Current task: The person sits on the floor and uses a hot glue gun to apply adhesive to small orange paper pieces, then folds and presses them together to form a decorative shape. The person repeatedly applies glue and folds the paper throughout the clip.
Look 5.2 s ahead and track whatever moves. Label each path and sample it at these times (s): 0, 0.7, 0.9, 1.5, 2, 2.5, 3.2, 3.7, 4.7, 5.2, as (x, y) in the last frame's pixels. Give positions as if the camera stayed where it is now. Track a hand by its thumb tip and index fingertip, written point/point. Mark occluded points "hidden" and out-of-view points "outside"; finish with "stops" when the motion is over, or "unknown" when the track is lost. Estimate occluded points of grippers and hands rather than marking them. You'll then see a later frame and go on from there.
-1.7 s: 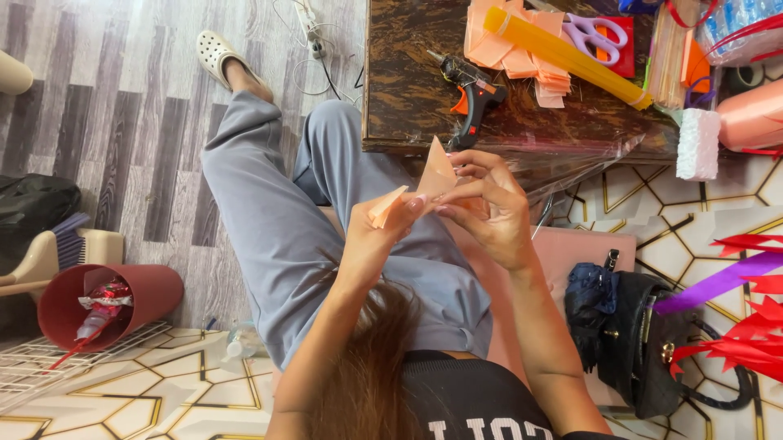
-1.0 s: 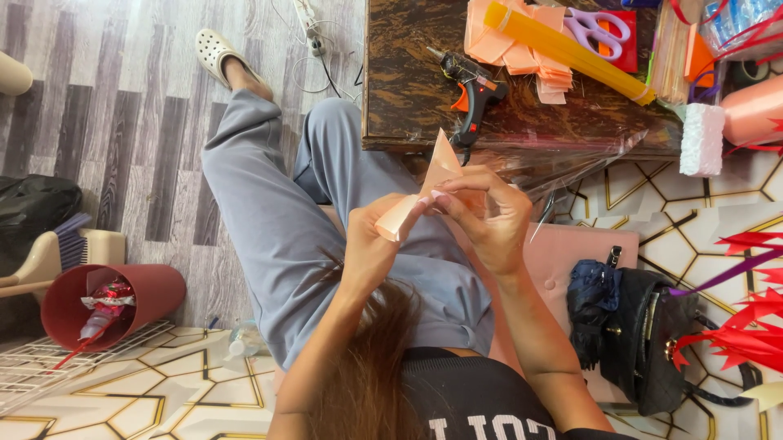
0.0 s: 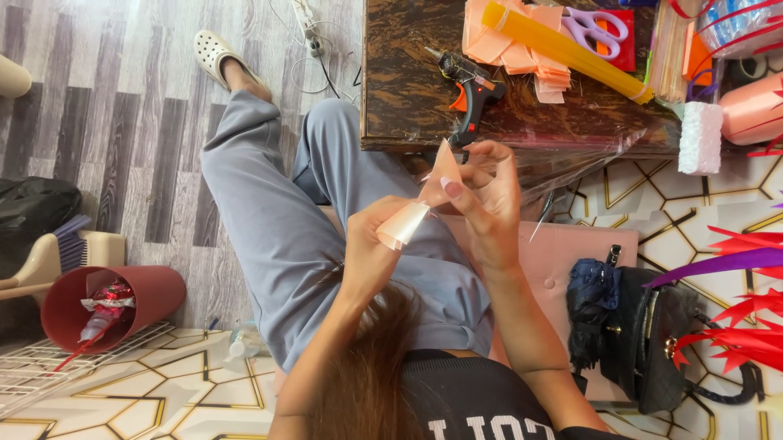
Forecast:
folded peach ribbon piece: (442, 176) (425, 186) (414, 178) (413, 177) (414, 175) (404, 182) (374, 177) (402, 185) hidden hidden
stack of peach ribbon pieces: (401, 225) (374, 209) (359, 203) (359, 204) (360, 200) (372, 192) (352, 183) (369, 193) (422, 161) (426, 168)
black and orange hot glue gun: (472, 84) (472, 84) (472, 84) (472, 84) (472, 84) (472, 84) (472, 84) (472, 84) (452, 118) (449, 134)
translucent white glue stick: hidden hidden hidden hidden (661, 81) (657, 97) (695, 149) (690, 266) (483, 199) (511, 183)
left hand: (418, 213)/(428, 212) (418, 201)/(411, 206) (402, 197)/(400, 203) (401, 196)/(399, 202) (399, 196)/(397, 192) (393, 201)/(394, 167) (368, 195)/(373, 159) (393, 196)/(396, 185) (463, 159)/(449, 153) (464, 174)/(451, 176)
right hand: (448, 179)/(476, 147) (510, 153)/(514, 145) (640, 111)/(642, 104) (658, 109)/(660, 81) (653, 123)/(652, 104) (654, 107)/(672, 95) (726, 196)/(762, 187) outside (455, 159)/(464, 163) (501, 180)/(492, 150)

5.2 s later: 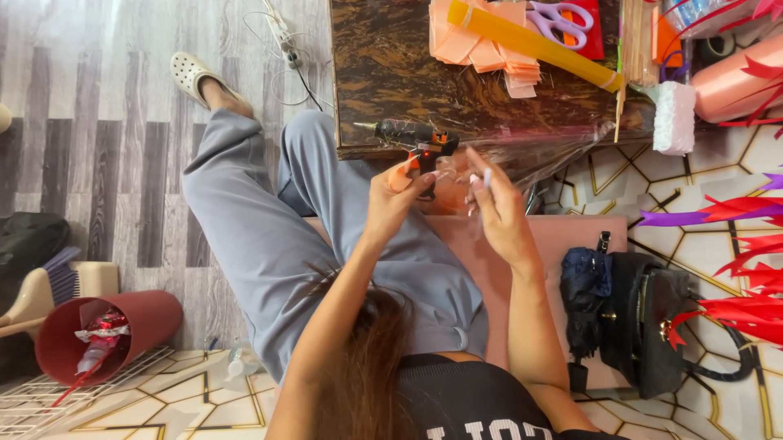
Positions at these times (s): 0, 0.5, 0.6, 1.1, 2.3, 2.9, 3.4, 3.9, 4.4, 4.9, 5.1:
stack of peach ribbon pieces: (401, 175) (403, 180) (401, 179) (400, 182) (410, 190) (415, 191) (412, 191) (416, 193) (416, 193) (412, 192) (406, 188)
black and orange hot glue gun: (420, 139) (423, 145) (421, 144) (423, 149) (432, 160) (438, 164) (434, 160) (438, 164) (439, 164) (434, 163) (430, 155)
translucent white glue stick: (485, 183) (473, 168) (470, 167) (483, 168) (492, 170) (485, 174) (493, 174) (488, 179) (491, 177) (535, 175) (500, 176)
left hand: (439, 178)/(426, 181) (436, 187)/(418, 194) (436, 187)/(418, 195) (435, 192)/(417, 197) (443, 199)/(425, 201) (442, 198)/(431, 194) (438, 199)/(433, 193) (439, 202)/(432, 194) (444, 203)/(436, 196) (443, 200)/(431, 200) (444, 195)/(430, 195)
right hand: (474, 181)/(463, 152) (473, 177)/(460, 153) (471, 176)/(457, 156) (481, 174)/(477, 155) (488, 168)/(481, 187) (480, 180)/(476, 165) (482, 180)/(483, 172) (480, 180)/(477, 177) (487, 175)/(480, 178) (477, 175)/(479, 169) (474, 174)/(484, 159)

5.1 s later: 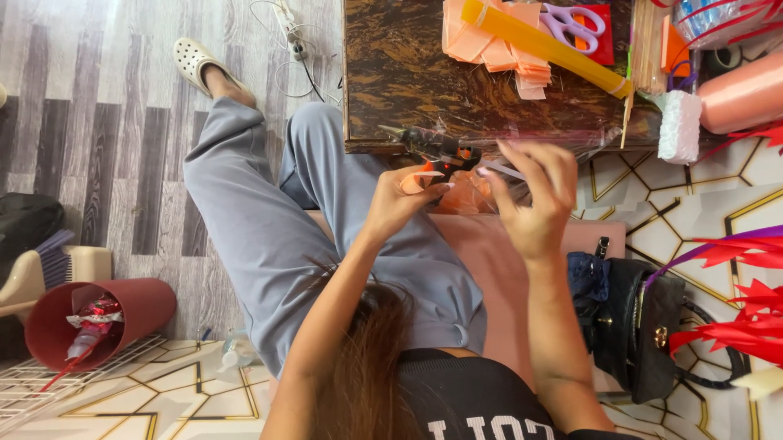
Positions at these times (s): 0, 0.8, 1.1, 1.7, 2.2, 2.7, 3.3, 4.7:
folded peach ribbon piece: hidden hidden hidden (455, 182) (400, 146) (392, 146) (397, 147) (412, 154)
stack of peach ribbon pieces: (416, 182) (400, 168) (399, 164) (409, 171) (358, 154) (353, 159) (357, 165) (371, 165)
black and orange hot glue gun: (443, 149) (502, 125) (500, 152) (508, 150) (495, 147) (498, 152) (494, 154) (503, 143)
translucent white glue stick: (514, 174) (568, 159) (542, 150) (559, 150) (602, 142) (632, 153) (625, 147) (650, 149)
left hand: (454, 190)/(440, 190) (424, 169)/(434, 144) (412, 158)/(430, 151) (458, 189)/(450, 184) (395, 147)/(388, 157) (389, 144)/(383, 147) (397, 150)/(390, 151) (408, 156)/(400, 169)
right hand: (487, 171)/(498, 155) (505, 146)/(498, 134) (470, 169)/(486, 163) (468, 158)/(489, 155) (467, 155)/(491, 159) (481, 157)/(503, 159) (476, 162)/(493, 165) (489, 155)/(511, 158)

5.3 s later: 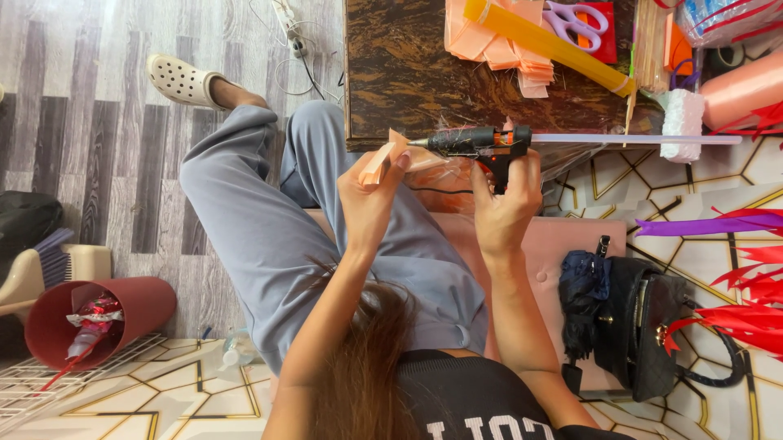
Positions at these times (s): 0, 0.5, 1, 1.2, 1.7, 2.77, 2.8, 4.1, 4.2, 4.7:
folded peach ribbon piece: (415, 154) (417, 154) (418, 153) (408, 150) (396, 149) (405, 150) (404, 150) (419, 164) (421, 162) (427, 163)
stack of peach ribbon pieces: (376, 165) (379, 165) (380, 164) (365, 165) (354, 161) (362, 163) (362, 163) (381, 176) (384, 174) (387, 173)
black and orange hot glue gun: (483, 144) (485, 145) (488, 124) (486, 104) (446, 87) stops
translucent white glue stick: (635, 139) (639, 142) (624, 111) (578, 105) (529, 80) (530, 99) stops
left hand: (412, 157)/(404, 166) (412, 155)/(405, 162) (411, 157)/(405, 162) (402, 156)/(399, 157) (394, 150)/(391, 152) (415, 169)/(406, 163) (415, 169)/(405, 162) (435, 191)/(417, 163) (436, 191)/(418, 162) (442, 192)/(419, 150)
right hand: (476, 155)/(493, 149) (475, 152)/(497, 141) (463, 142)/(496, 127) (463, 142)/(494, 123) (449, 116)/(468, 97) (437, 177)/(438, 175) (440, 178)/(441, 173) (430, 182)/(437, 169) (432, 179)/(439, 168) (438, 186)/(440, 174)

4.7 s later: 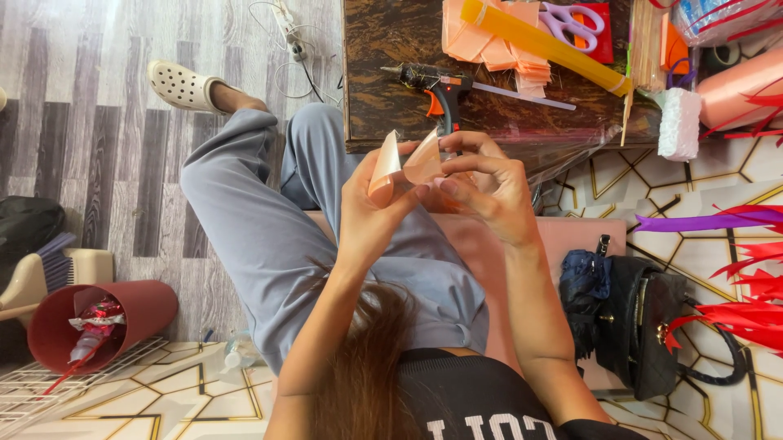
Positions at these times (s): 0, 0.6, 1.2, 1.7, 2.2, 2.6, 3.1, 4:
folded peach ribbon piece: (423, 161) (419, 173) (420, 190) (418, 196) (417, 196) (415, 196) (411, 182) (415, 184)
stack of peach ribbon pieces: (384, 171) (379, 174) (389, 178) (383, 178) (378, 178) (371, 181) (382, 189) (388, 193)
left hand: (439, 189)/(416, 149) (424, 170)/(417, 176) (426, 174)/(421, 182) (421, 174)/(418, 184) (415, 177)/(419, 175) (413, 179)/(418, 176) (403, 174)/(409, 185) (401, 184)/(412, 178)
right hand: (434, 184)/(436, 172) (430, 188)/(429, 186) (427, 171)/(428, 163) (428, 178)/(425, 165) (432, 181)/(424, 171) (432, 179)/(423, 171) (446, 174)/(428, 173) (421, 180)/(416, 180)

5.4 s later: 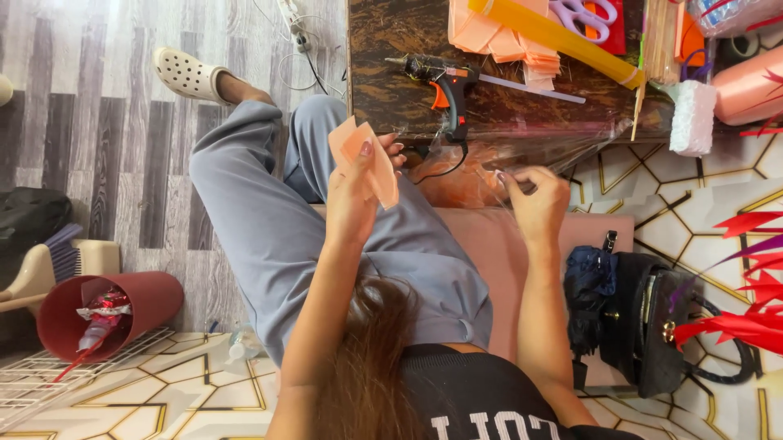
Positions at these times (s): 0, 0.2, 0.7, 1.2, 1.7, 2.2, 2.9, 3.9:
stack of peach ribbon pieces: (365, 159) (365, 164) (366, 181) (371, 187) (362, 187) (365, 188) (341, 186) (328, 186)
flat peach ribbon piece: hidden hidden hidden hidden (400, 168) (401, 173) (375, 160) (364, 157)
black and orange hot glue gun: (447, 77) (447, 77) (447, 77) (447, 77) (447, 77) (447, 77) (461, 91) (463, 128)
translucent white glue stick: (532, 89) (532, 89) (532, 89) (532, 89) (532, 89) (532, 89) (553, 102) (550, 80)
left hand: (365, 143)/(385, 136) (376, 150)/(380, 144) (377, 158)/(373, 162) (363, 162)/(379, 163) (355, 161)/(380, 170) (399, 172)/(394, 184) (366, 164)/(367, 180) (353, 161)/(362, 202)
right hand: (500, 176)/(509, 178) (504, 169)/(513, 167) (397, 198)/(399, 194) (400, 198)/(398, 196) (420, 174)/(424, 171) (418, 170)/(423, 159) (448, 121)/(491, 103) (454, 152)/(480, 135)

